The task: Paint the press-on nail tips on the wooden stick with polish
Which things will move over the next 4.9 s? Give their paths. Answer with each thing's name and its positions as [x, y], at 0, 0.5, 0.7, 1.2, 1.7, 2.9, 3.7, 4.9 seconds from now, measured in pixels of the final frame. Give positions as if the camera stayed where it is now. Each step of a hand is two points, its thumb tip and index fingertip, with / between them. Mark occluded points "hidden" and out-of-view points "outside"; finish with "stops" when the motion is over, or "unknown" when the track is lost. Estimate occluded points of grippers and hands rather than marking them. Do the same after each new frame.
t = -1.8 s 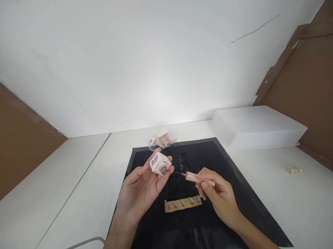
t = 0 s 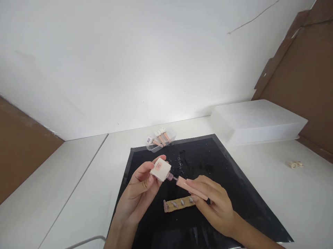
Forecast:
square white nail polish bottle: [161, 170] [162, 173] [162, 174] [163, 175] [158, 174] [147, 187] stops
pink nail polish brush cap: [191, 189] [190, 183] [189, 183] [189, 186] [189, 183] [190, 180] [189, 175] [199, 169]
wooden stick with press-on nail tips: [182, 203] [182, 203] [182, 203] [182, 203] [182, 203] [182, 203] [182, 203] [190, 200]
left hand: [153, 175]/[151, 165] [154, 177]/[152, 169] [154, 178]/[152, 170] [153, 180]/[152, 170] [148, 179]/[146, 167] [146, 191]/[149, 179] [152, 218]/[156, 199] [200, 202]/[192, 197]
right hand: [195, 194]/[185, 181] [193, 184]/[182, 179] [193, 182]/[181, 181] [194, 180]/[181, 184] [194, 179]/[182, 181] [194, 176]/[183, 175] [193, 173]/[184, 170] [205, 162]/[201, 163]

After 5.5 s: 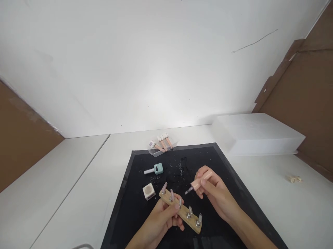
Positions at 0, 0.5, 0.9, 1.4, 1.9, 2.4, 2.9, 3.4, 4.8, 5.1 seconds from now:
pink nail polish brush cap: [200, 181] [191, 187] [191, 185] [191, 187] [192, 189] [194, 185] [197, 191] [194, 194] [195, 186] [192, 194]
wooden stick with press-on nail tips: [181, 210] [179, 211] [179, 211] [180, 213] [179, 211] [178, 210] [178, 213] stops
left hand: [181, 201]/[182, 202] [180, 203]/[181, 202] [180, 203]/[181, 202] [182, 206]/[182, 205] [183, 207]/[182, 206] [184, 209]/[182, 208] [179, 205]/[181, 207] [177, 205]/[180, 205] [177, 208]/[181, 211] [178, 208]/[180, 209]
right hand: [200, 177]/[199, 180] [189, 186]/[190, 192] [188, 183]/[190, 191] [189, 187]/[191, 195] [189, 188]/[192, 198] [191, 185]/[193, 195] [196, 194]/[191, 199] [188, 197]/[186, 199] [189, 190]/[188, 198] [188, 197]/[184, 196]

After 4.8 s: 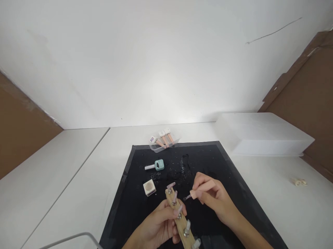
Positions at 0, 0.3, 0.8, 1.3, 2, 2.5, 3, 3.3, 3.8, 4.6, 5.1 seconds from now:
pink nail polish brush cap: [202, 189] [199, 198] [199, 198] [197, 195] [201, 182] [205, 193] [204, 201] [204, 195] [204, 193] [204, 201] [203, 196]
wooden stick with press-on nail tips: [181, 219] [182, 219] [182, 218] [181, 217] [182, 211] [176, 199] [179, 201] [178, 202] [179, 203] [182, 210] [183, 213]
left hand: [181, 211]/[184, 213] [181, 211]/[184, 211] [182, 210]/[183, 210] [182, 208]/[183, 208] [184, 204]/[184, 204] [180, 199]/[180, 195] [181, 202]/[183, 199] [182, 202]/[183, 201] [183, 203]/[183, 200] [184, 207]/[184, 205] [184, 207]/[184, 206]
right hand: [195, 192]/[194, 201] [195, 200]/[190, 199] [195, 204]/[190, 201] [193, 196]/[190, 198] [194, 184]/[196, 191] [201, 182]/[198, 203] [193, 192]/[194, 209] [195, 188]/[193, 201] [196, 186]/[193, 198] [198, 193]/[193, 208] [198, 188]/[192, 201]

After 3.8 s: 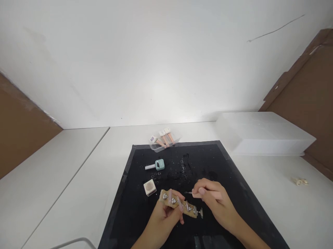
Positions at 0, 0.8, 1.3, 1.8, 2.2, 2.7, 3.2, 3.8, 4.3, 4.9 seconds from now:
square white nail polish bottle: [150, 187] [150, 187] [150, 187] [150, 187] [150, 187] [150, 187] [150, 187] [150, 190] [153, 181] [160, 181]
pink nail polish brush cap: [206, 194] [206, 202] [204, 197] [206, 190] [210, 181] [207, 182] [203, 186] [204, 186] [200, 194] [204, 206]
wooden stick with press-on nail tips: [180, 205] [183, 212] [185, 216] [185, 218] [185, 210] [188, 214] [190, 227] [193, 248] stops
left hand: [184, 204]/[183, 200] [185, 208]/[185, 206] [185, 208]/[185, 207] [184, 207]/[186, 208] [187, 206]/[183, 198] [180, 205]/[174, 193] unknown
right hand: [197, 187]/[194, 200] [200, 194]/[194, 209] [199, 189]/[193, 202] [199, 181]/[194, 194] [205, 169]/[200, 182] [201, 172]/[197, 187] [196, 175]/[193, 189] [197, 175]/[194, 190] [196, 189]/[186, 196] [200, 211]/[190, 198]

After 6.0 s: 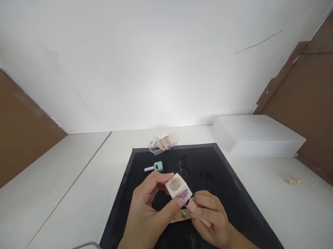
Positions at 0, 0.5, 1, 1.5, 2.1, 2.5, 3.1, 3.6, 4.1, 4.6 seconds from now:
square white nail polish bottle: [178, 189] [185, 189] [177, 189] [160, 178] [163, 177] [166, 178] [172, 180] [181, 191] [182, 190] [180, 187]
pink nail polish brush cap: [198, 213] [200, 215] [194, 206] [192, 192] [190, 195] [194, 194] [190, 204] [191, 203] stops
left hand: [181, 198]/[176, 181] [189, 196]/[183, 183] [179, 195]/[176, 181] [158, 179]/[156, 169] [159, 176]/[160, 167] [164, 176]/[165, 169] [171, 180]/[170, 173] [181, 202]/[182, 177] [182, 200]/[182, 179] [180, 195]/[180, 176]
right hand: [195, 210]/[194, 214] [196, 207]/[195, 209] [190, 210]/[195, 207] [192, 192]/[194, 197] [191, 195]/[190, 198] [192, 197]/[195, 196] [195, 205]/[190, 215] [186, 198]/[186, 192] [184, 203]/[184, 200] [188, 199]/[188, 198]

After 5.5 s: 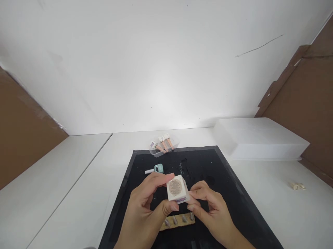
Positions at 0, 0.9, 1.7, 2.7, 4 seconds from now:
square white nail polish bottle: [178, 190] [158, 174] [93, 89] [79, 61] [118, 103]
pink nail polish brush cap: [194, 201] [191, 192] [184, 195] [184, 195] [170, 180]
left hand: [177, 198]/[176, 178] [151, 173]/[154, 163] [65, 80]/[100, 70] [61, 58]/[91, 41] [84, 90]/[113, 86]
right hand: [189, 201]/[188, 199] [192, 196]/[187, 197] [186, 198]/[178, 197] [185, 199]/[178, 196] [134, 175]/[138, 176]

